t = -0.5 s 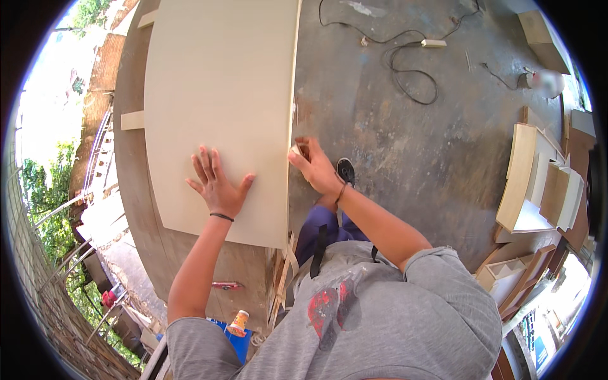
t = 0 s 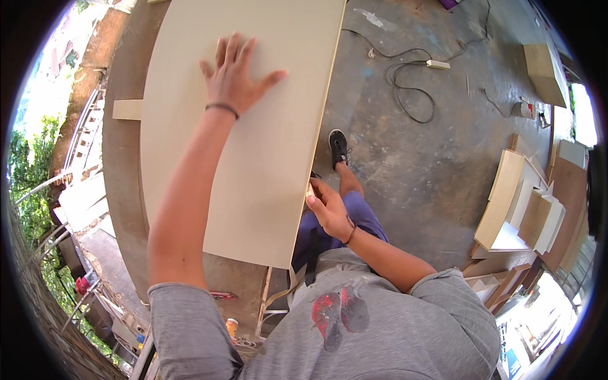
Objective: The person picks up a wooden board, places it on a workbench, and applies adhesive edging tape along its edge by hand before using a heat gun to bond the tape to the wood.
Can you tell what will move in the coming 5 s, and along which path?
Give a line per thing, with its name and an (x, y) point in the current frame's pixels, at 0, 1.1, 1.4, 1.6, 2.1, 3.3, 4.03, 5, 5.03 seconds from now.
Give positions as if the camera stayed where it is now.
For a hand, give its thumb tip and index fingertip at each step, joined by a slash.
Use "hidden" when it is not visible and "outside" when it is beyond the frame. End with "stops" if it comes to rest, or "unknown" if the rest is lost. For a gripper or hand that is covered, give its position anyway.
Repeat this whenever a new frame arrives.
small wooden block: (311, 192) (342, 64) (335, 81) (331, 92) (337, 67) hidden (352, 15) outside outside
left hand: (280, 77)/(251, 41) (288, 82)/(260, 35) (284, 85)/(258, 36) (281, 71)/(258, 27) (300, 44)/(277, 2) (307, 45)/(281, 1) outside outside outside
right hand: (307, 197)/(304, 184) (339, 56)/(333, 64) (334, 31)/(334, 42) (323, 86)/(321, 90) (328, 57)/(327, 69) outside/(345, 13) (347, 6)/(342, 20) outside outside

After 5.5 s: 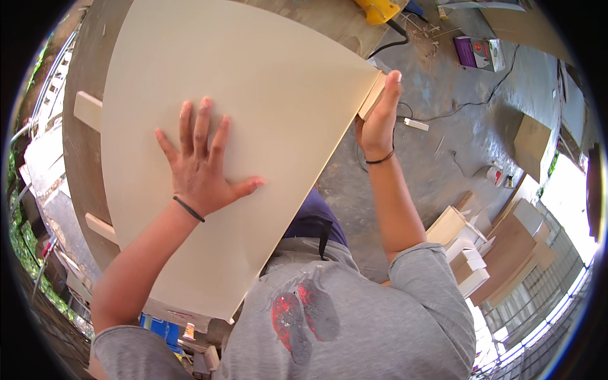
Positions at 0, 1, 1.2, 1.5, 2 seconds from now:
small wooden block: (372, 96) (309, 185) (319, 162) (298, 189) (325, 192)
left hand: (260, 179)/(229, 115) (257, 171)/(227, 111) (264, 163)/(233, 104) (253, 139)/(217, 102) (175, 288)/(171, 294)
right hand: (399, 77)/(355, 71) (329, 166)/(306, 148) (325, 154)/(310, 142) (304, 181)/(285, 174) (321, 199)/(323, 159)

